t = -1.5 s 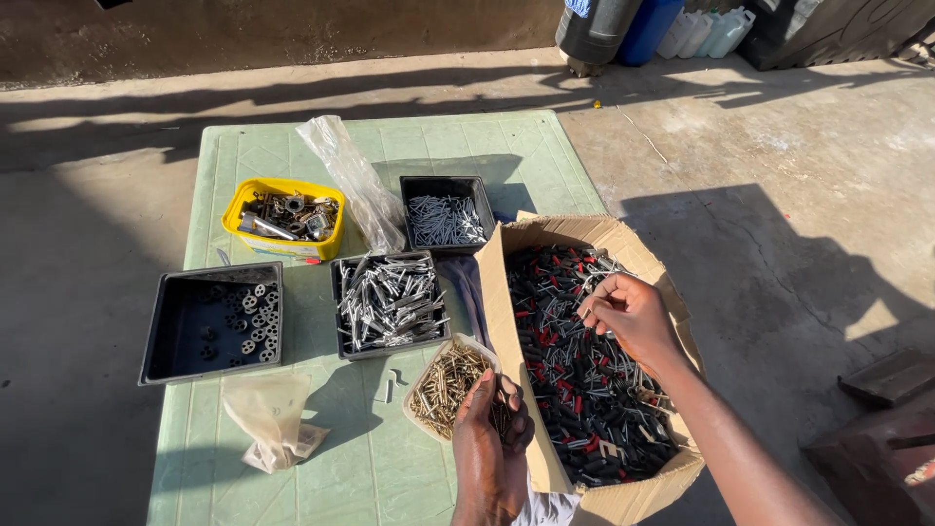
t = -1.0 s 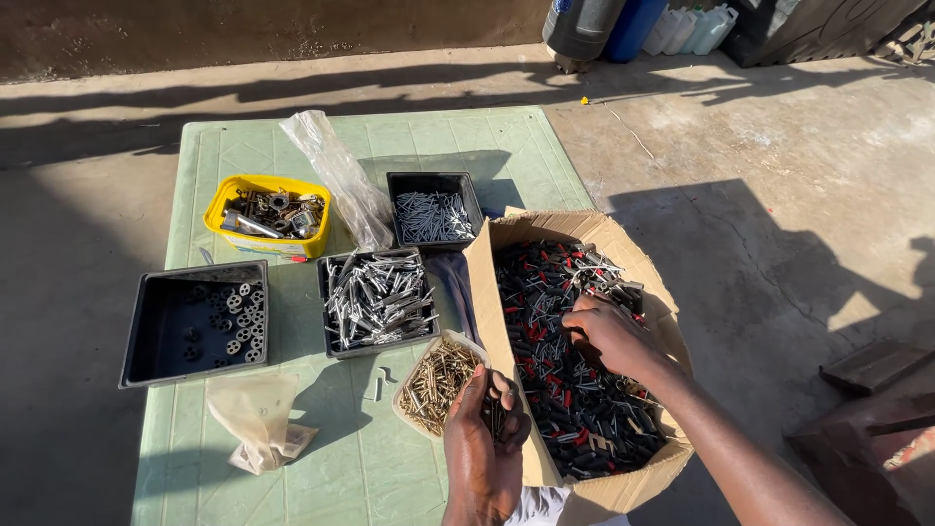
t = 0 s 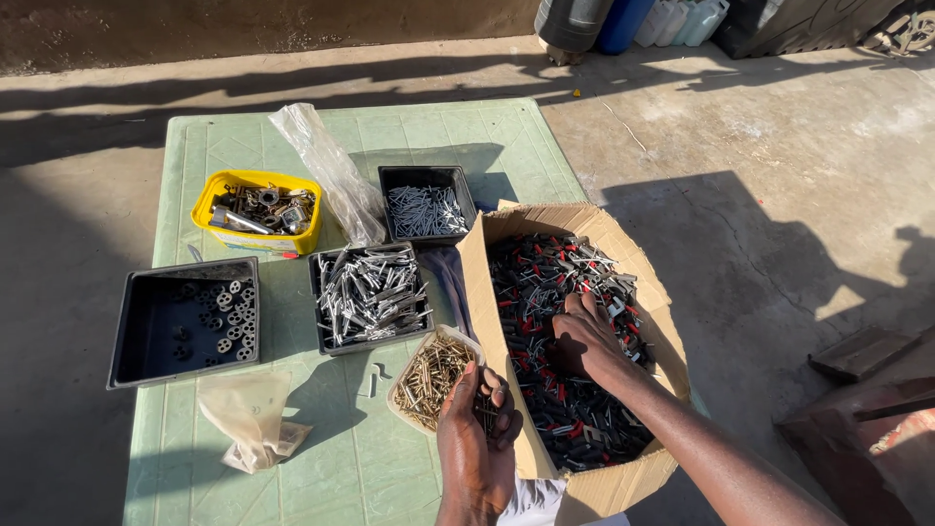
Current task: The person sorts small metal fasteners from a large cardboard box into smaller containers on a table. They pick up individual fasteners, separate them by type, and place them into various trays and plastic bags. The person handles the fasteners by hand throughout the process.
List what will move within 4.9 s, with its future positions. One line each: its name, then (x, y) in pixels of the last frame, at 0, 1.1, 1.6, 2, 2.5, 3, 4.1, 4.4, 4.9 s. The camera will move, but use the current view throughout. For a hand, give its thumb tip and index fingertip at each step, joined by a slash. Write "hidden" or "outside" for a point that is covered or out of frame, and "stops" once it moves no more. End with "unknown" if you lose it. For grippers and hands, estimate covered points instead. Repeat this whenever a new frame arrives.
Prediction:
right hand: (562, 354)/(569, 340) (544, 346)/(564, 348) (578, 380)/(575, 350) (599, 369)/(598, 378) (570, 343)/(568, 346) (575, 351)/(567, 350) (554, 345)/(569, 340) (551, 355)/(562, 340) (547, 340)/(548, 341)

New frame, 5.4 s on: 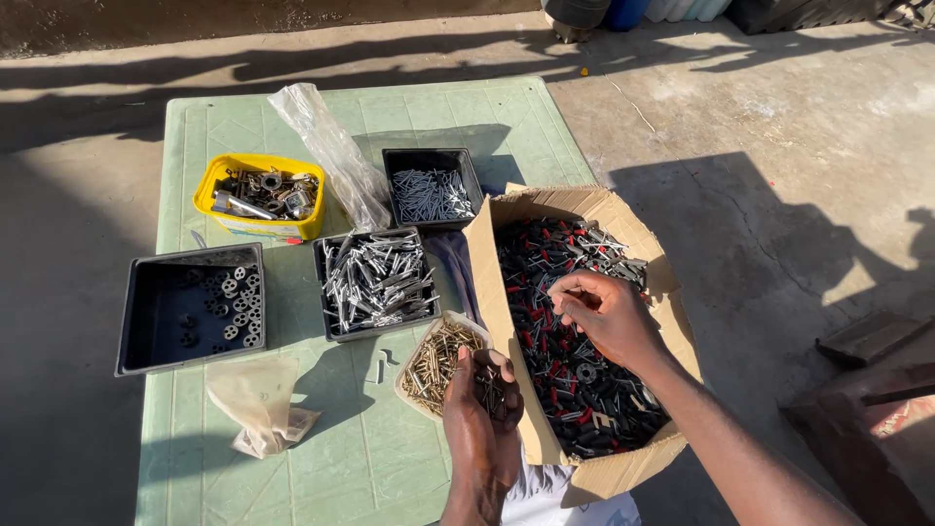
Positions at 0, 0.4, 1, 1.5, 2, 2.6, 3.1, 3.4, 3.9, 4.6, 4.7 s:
handful of screws: (489, 392) (477, 394) (461, 396) (466, 395) (463, 397) (464, 397) (493, 399) (477, 400) stops
left hand: (465, 349)/(500, 366) (464, 353)/(485, 367) (448, 358)/(467, 376) (452, 357)/(472, 373) (448, 358)/(470, 374) (451, 356)/(472, 372) (484, 351)/(493, 378) (466, 357)/(486, 374) stops
right hand: (559, 299)/(552, 297) (598, 321)/(586, 317) (588, 330)/(585, 345) (600, 329)/(585, 334) (587, 332)/(579, 336) (557, 326)/(568, 326) (569, 323)/(562, 328) (590, 328)/(571, 333) (575, 315)/(579, 322) stops

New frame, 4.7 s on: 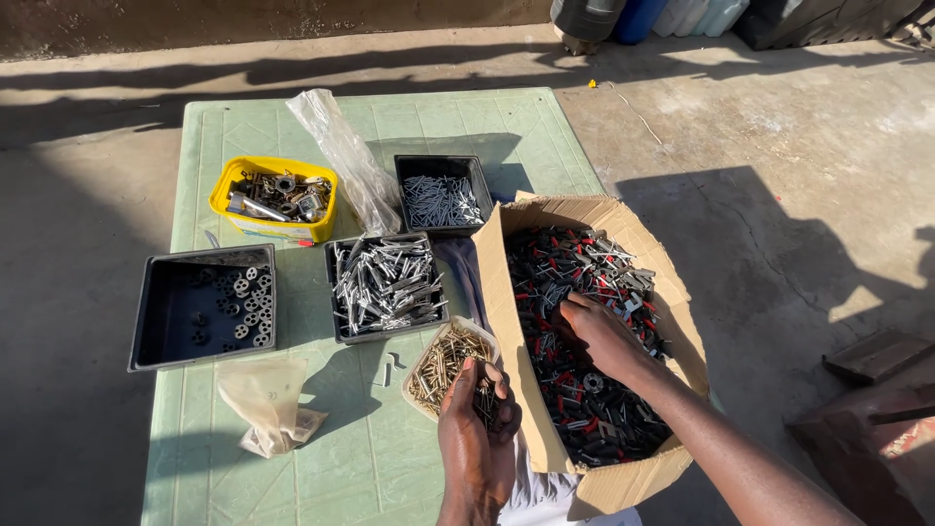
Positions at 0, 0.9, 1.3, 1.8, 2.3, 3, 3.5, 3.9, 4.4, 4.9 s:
handful of screws: (486, 403) (494, 407) (483, 407) (481, 407) (482, 406) (469, 407) (465, 408) (466, 408) (480, 410) (479, 414)
left hand: (471, 359)/(494, 378) (489, 363)/(498, 385) (478, 363)/(484, 383) (476, 366)/(479, 387) (476, 366)/(485, 384) (459, 371)/(475, 383) (455, 372)/(469, 387) (455, 371)/(469, 388) (469, 371)/(483, 393) (471, 377)/(481, 393)
right hand: (579, 328)/(581, 329) (595, 361)/(588, 339) (576, 361)/(578, 373) (593, 364)/(583, 370) (560, 364)/(564, 379) (588, 370)/(599, 372) (599, 376)/(596, 378) (605, 376)/(596, 377) (582, 378)/(569, 377) (561, 365)/(560, 366)

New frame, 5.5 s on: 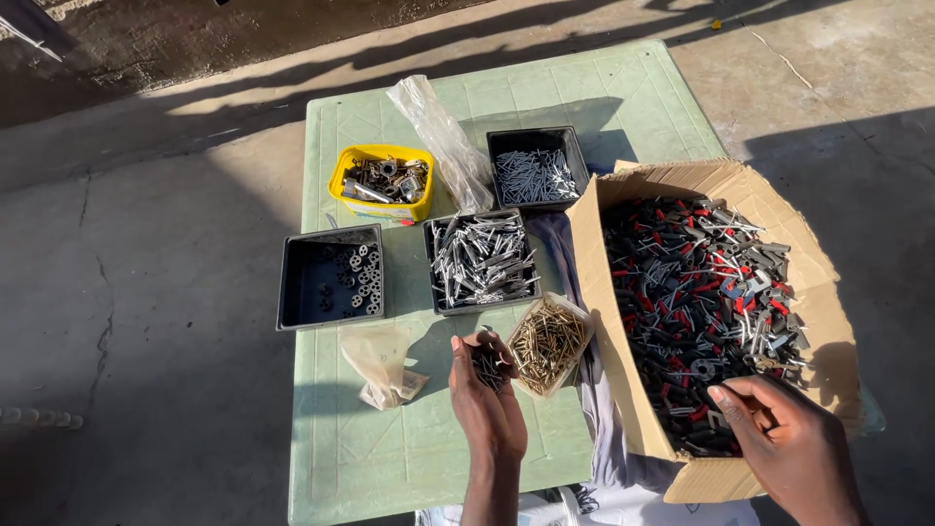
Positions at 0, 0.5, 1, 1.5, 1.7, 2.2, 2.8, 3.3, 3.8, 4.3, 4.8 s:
small bunch of keys: (770, 367) (770, 367) (770, 367) (770, 367) (770, 367) (770, 367) (770, 367) (751, 352) (736, 339) (727, 335) (718, 335)
left hand: (454, 341)/(489, 342) (546, 293)/(577, 302) (607, 423)/(597, 397) (573, 418)/(579, 387) (571, 399)/(589, 386) (540, 359)/(540, 350) (562, 399)/(564, 390) (617, 422)/(613, 413) (603, 416)/(607, 405) (634, 399)/(635, 379) (673, 375)/(674, 348)
right hand: (718, 403)/(714, 399) (706, 408)/(723, 431) (700, 406)/(715, 425) (716, 409)/(715, 418) (772, 389)/(763, 376) (815, 395)/(798, 386) (843, 375)/(836, 371) (727, 351)/(745, 334) (734, 357)/(742, 352) (741, 327)/(718, 326) (709, 332)/(705, 340)

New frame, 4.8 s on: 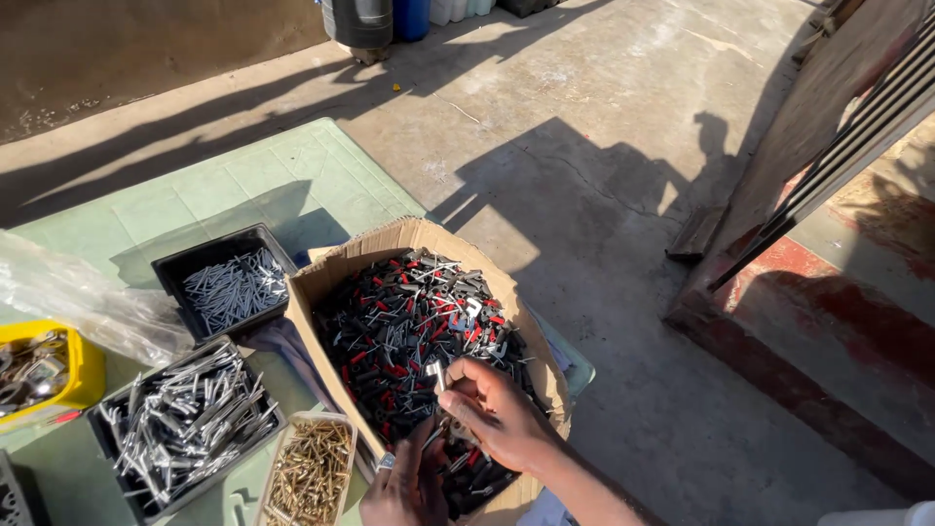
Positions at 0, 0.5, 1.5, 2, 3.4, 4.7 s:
small bunch of keys: (446, 394) (429, 441) hidden hidden hidden hidden
left hand: (437, 442)/(429, 416) (407, 436)/(420, 438) (435, 477)/(365, 433) (437, 484)/(366, 433) stops
right hand: (439, 395)/(444, 399) (452, 439)/(451, 438) (404, 344)/(425, 346) (399, 309)/(412, 313) (466, 316)/(463, 319) (427, 313)/(422, 323)

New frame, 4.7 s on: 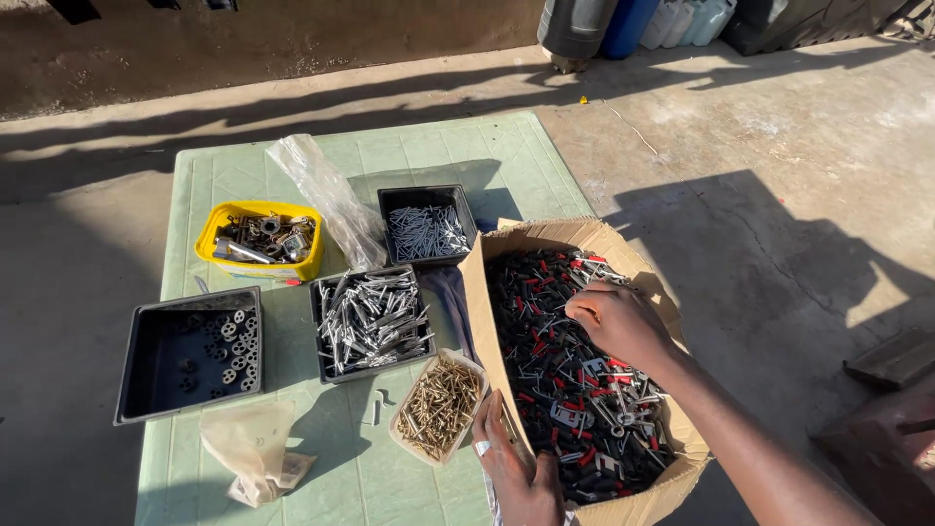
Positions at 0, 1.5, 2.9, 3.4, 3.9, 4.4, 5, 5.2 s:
left hand: (544, 463)/(501, 391) (515, 414)/(491, 384) (491, 407)/(494, 393) (450, 367)/(485, 357) (456, 382)/(472, 406) (451, 387)/(459, 416) (447, 390)/(465, 403) (451, 393)/(464, 393)
right hand: (581, 310)/(572, 317) (561, 316)/(550, 291) (574, 322)/(568, 319) (520, 316)/(518, 323) (542, 330)/(548, 334) (556, 328)/(554, 338) (537, 326)/(543, 327) (528, 333)/(533, 334)

